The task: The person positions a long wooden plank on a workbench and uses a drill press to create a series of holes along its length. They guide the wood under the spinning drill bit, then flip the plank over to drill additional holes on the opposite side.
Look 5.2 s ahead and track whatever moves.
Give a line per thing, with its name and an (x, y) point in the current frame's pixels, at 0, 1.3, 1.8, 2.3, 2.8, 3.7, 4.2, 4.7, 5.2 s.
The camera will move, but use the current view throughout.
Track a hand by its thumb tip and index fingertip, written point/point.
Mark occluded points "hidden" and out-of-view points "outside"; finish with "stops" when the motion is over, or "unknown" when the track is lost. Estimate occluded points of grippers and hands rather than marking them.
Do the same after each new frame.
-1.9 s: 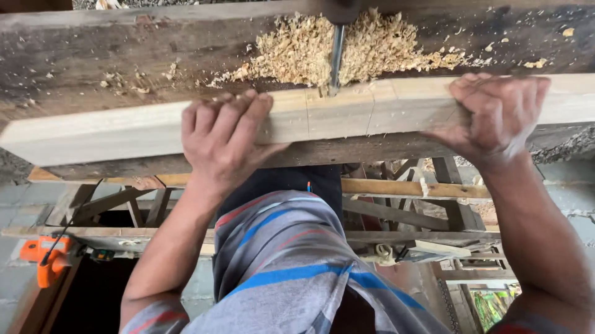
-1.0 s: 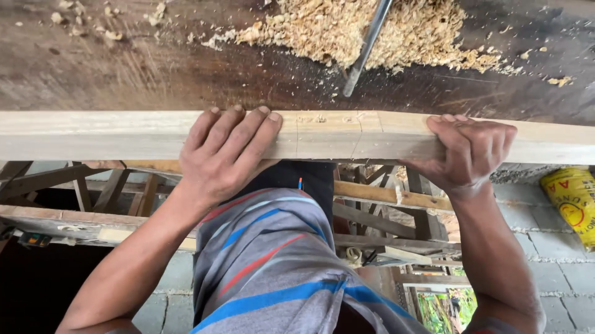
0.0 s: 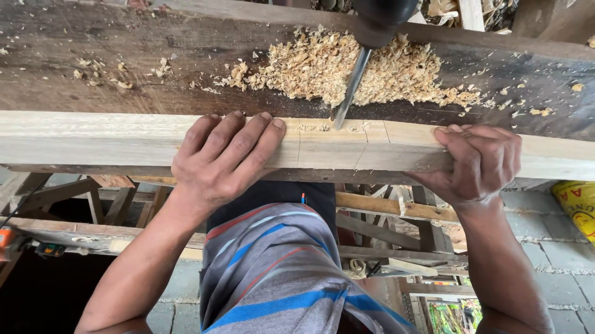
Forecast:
long pale wooden plank: (330, 145) (338, 133) (333, 132) (332, 143) (335, 141) (335, 141) (339, 137) (347, 133) (348, 128)
left hand: (270, 132)/(278, 123) (274, 124)/(283, 103) (283, 139)/(281, 108) (289, 159)/(284, 125) (297, 157)/(287, 120) (298, 146)/(291, 122) (303, 156)/(292, 118) (308, 155)/(298, 111) (304, 146)/(298, 107)
right hand: (408, 173)/(444, 136) (422, 165)/(460, 121) (423, 166)/(460, 124) (412, 172)/(448, 131) (420, 168)/(453, 128) (419, 169)/(454, 129) (419, 168)/(455, 126) (427, 167)/(462, 124) (431, 163)/(468, 122)

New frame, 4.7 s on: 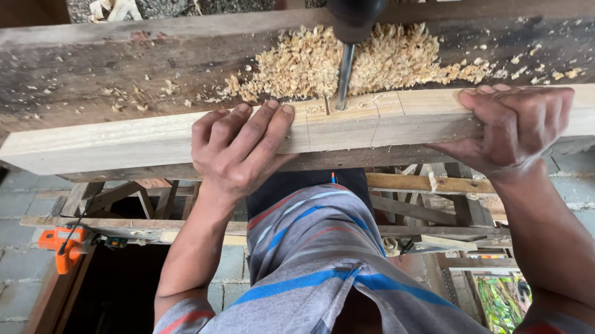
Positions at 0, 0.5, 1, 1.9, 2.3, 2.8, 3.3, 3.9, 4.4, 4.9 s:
long pale wooden plank: (341, 123) (342, 119) (339, 126) (335, 122) (334, 129) (335, 134) (350, 127) (337, 129) (353, 123) (342, 127)
left hand: (299, 153)/(287, 111) (293, 146)/(284, 109) (286, 130)/(282, 108) (274, 121)/(276, 113) (273, 133)/(276, 118) (275, 126)/(266, 109) (306, 138)/(285, 106) (283, 149)/(261, 113) (319, 160)/(285, 113) (296, 159)/(267, 114)
right hand: (431, 146)/(467, 96) (436, 142)/(474, 93) (431, 144)/(469, 97) (426, 145)/(460, 96) (425, 146)/(459, 100) (433, 147)/(463, 94) (458, 144)/(494, 90) (432, 149)/(465, 95) (456, 142)/(491, 89) (436, 146)/(470, 91)

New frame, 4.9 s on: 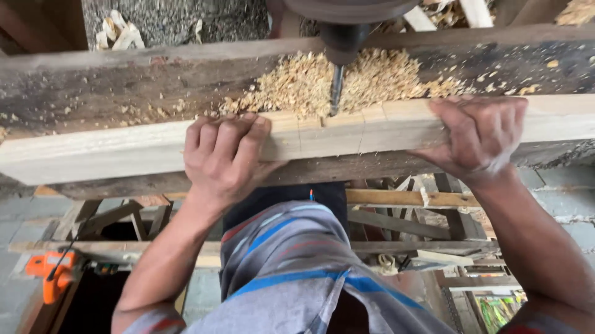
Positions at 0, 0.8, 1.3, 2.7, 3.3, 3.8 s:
long pale wooden plank: (331, 135) (332, 131) (337, 154) (321, 214) (331, 240) (336, 246)
left hand: (290, 160)/(265, 121) (297, 158)/(266, 119) (304, 180)/(274, 150) (364, 288)/(348, 284) (344, 270)/(322, 274) (345, 263)/(325, 269)
right hand: (415, 152)/(442, 105) (424, 149)/(451, 98) (418, 161)/(460, 115) (426, 212)/(429, 213) (425, 216)/(431, 212) (433, 232)/(436, 223)

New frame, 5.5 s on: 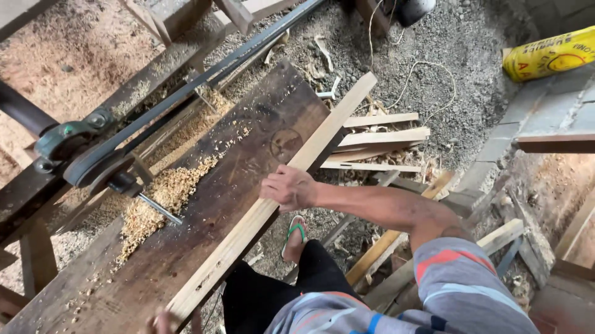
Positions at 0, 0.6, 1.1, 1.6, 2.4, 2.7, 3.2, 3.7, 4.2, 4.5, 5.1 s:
long pale wooden plank: (246, 232) (245, 222) (242, 216) (214, 245) (212, 245) (214, 245) (212, 246) stops
right hand: (269, 197)/(265, 191) (272, 210)/(269, 179) (270, 211)/(256, 177) (258, 214)/(249, 180) (261, 214)/(250, 182) (262, 215)/(250, 183) (263, 215)/(248, 183) stops

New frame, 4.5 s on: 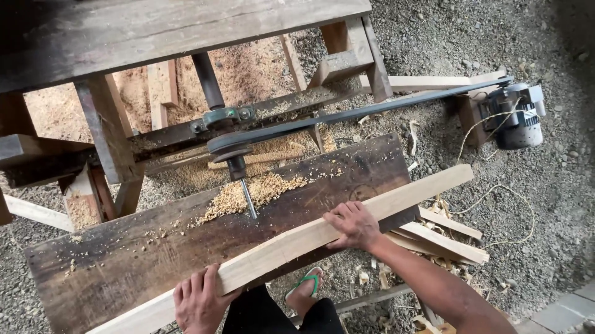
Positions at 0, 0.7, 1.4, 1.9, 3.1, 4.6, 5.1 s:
long pale wooden plank: (274, 252) (273, 251) (274, 250) (274, 253) (273, 256) (309, 252) (285, 260)
left hand: (243, 287)/(213, 265) (243, 288)/(213, 265) (244, 287)/(214, 264) (248, 286)/(215, 266) (486, 329)/(496, 330) (528, 332)/outside (508, 326)/outside
right hand: (327, 250)/(326, 215) (326, 248)/(326, 214) (329, 249)/(328, 214) (331, 250)/(330, 216) (329, 246)/(333, 218) (343, 258)/(342, 224) (340, 257)/(336, 222)

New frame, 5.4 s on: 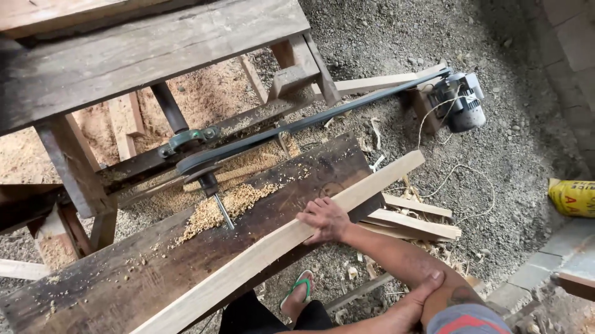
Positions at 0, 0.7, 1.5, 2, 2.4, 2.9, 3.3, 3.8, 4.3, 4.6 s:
long pale wooden plank: (256, 258) (256, 253) (258, 258) (258, 257) (258, 252) (236, 255) (225, 245) (219, 235) (216, 233) (216, 230)
left hand: (442, 272)/(453, 291) (457, 276)/(458, 279) (449, 276)/(462, 286) (441, 279)/(456, 293) (315, 289)/(306, 290) (223, 282)/(199, 263) (195, 257)/(191, 250) (183, 244)/(187, 239) (180, 238)/(185, 235) (181, 237)/(184, 233)
right hand: (306, 245)/(301, 215) (305, 245)/(299, 215) (308, 244)/(303, 216) (306, 246)/(300, 217) (297, 244)/(296, 219) (286, 241)/(288, 217) (277, 234)/(280, 211) (266, 224)/(272, 206) (265, 221)/(270, 203) (264, 218)/(268, 201)

